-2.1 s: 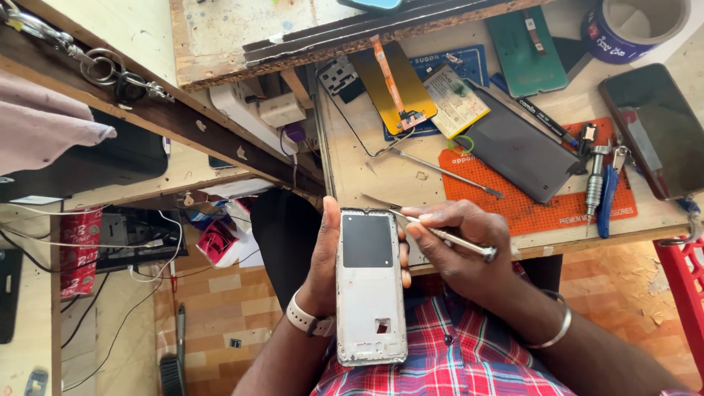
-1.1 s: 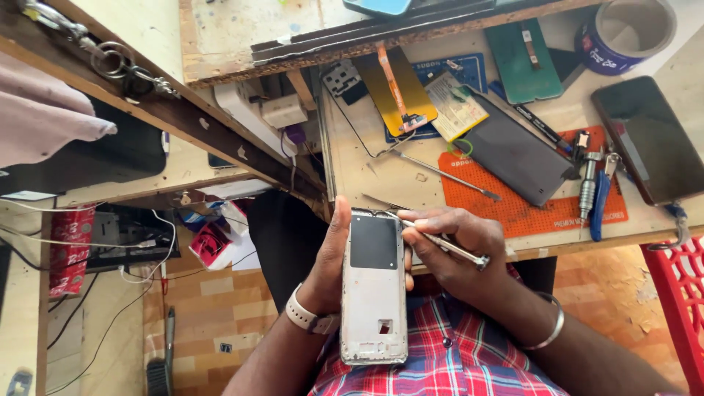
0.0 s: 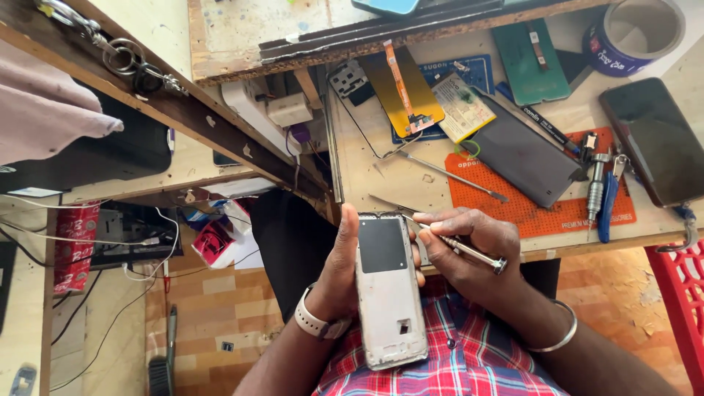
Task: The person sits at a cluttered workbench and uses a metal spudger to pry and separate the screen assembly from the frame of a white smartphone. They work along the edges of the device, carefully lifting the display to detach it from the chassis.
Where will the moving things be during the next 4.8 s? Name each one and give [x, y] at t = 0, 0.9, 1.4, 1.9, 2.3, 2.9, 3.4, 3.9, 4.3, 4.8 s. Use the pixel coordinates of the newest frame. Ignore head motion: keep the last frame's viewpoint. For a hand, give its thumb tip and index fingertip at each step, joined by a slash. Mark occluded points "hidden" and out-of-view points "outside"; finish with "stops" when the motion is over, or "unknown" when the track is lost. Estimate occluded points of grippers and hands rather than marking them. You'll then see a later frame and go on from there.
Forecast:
silver screwdriver-style pry tool: [454, 242] [453, 241] [424, 209] [407, 215] [465, 165] [414, 215] [417, 205] [457, 171] [415, 220] [466, 184]
left hand: [338, 207]/[410, 234] [338, 204]/[409, 234] [343, 207]/[410, 229] [348, 205]/[412, 235] [354, 197]/[411, 227] [357, 199]/[418, 228] [355, 199]/[415, 221] [352, 199]/[413, 230] [350, 198]/[413, 222] [352, 197]/[411, 231]
right hand: [426, 239]/[437, 230] [425, 241]/[433, 227] [406, 216]/[413, 210] [405, 223]/[414, 209] [430, 170]/[446, 193] [412, 222]/[419, 208] [409, 217]/[417, 201] [430, 194]/[427, 186] [406, 214]/[411, 206] [428, 194]/[437, 199]

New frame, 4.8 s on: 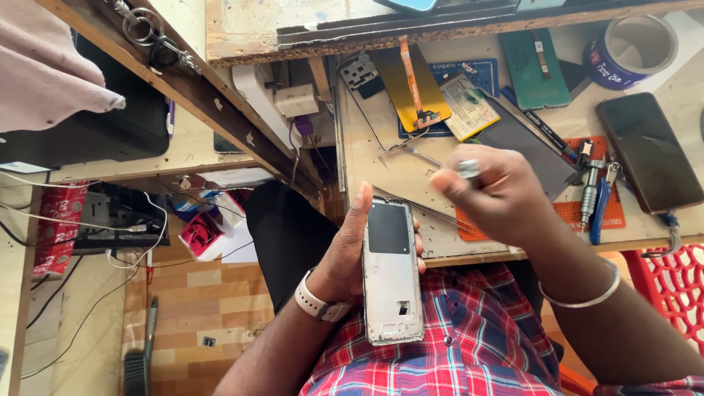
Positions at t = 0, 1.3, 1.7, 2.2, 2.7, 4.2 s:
white smartphone chassis: [393, 271] [394, 271] [403, 272] [406, 272] [410, 274] [413, 273]
silver screwdriver-style pry tool: [471, 179] [471, 176] [470, 235] [459, 239] [461, 244] [466, 263]
left hand: [357, 188]/[413, 224] [353, 188]/[411, 221] [357, 197]/[410, 220] [361, 199]/[415, 224] [370, 204]/[418, 234] [370, 210]/[410, 225]
right hand: [434, 187]/[442, 193] [461, 157]/[441, 172] [439, 231]/[441, 215] [430, 237]/[432, 222] [430, 241]/[435, 229] [432, 256]/[437, 245]

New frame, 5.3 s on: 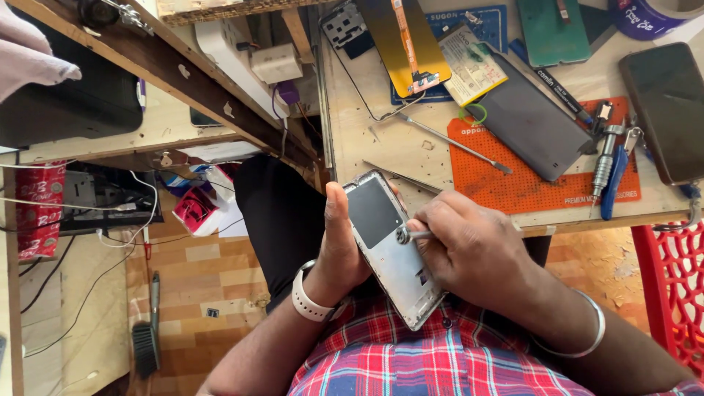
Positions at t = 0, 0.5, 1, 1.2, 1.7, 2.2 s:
white smartphone chassis: [393, 250] [394, 246] [387, 240] stops
silver screwdriver-style pry tool: [426, 234] [496, 219] [439, 240] [438, 240] [438, 244] [523, 214]
left hand: [322, 188]/[395, 194] [317, 193]/[389, 193] [306, 190]/[378, 191] [306, 192]/[374, 187] [309, 200]/[371, 188] [298, 190]/[364, 187]
right hand: [414, 230]/[423, 226] [467, 224]/[476, 239] [423, 241]/[430, 234] [420, 237]/[428, 230] [426, 241]/[435, 232] [489, 230]/[482, 220]

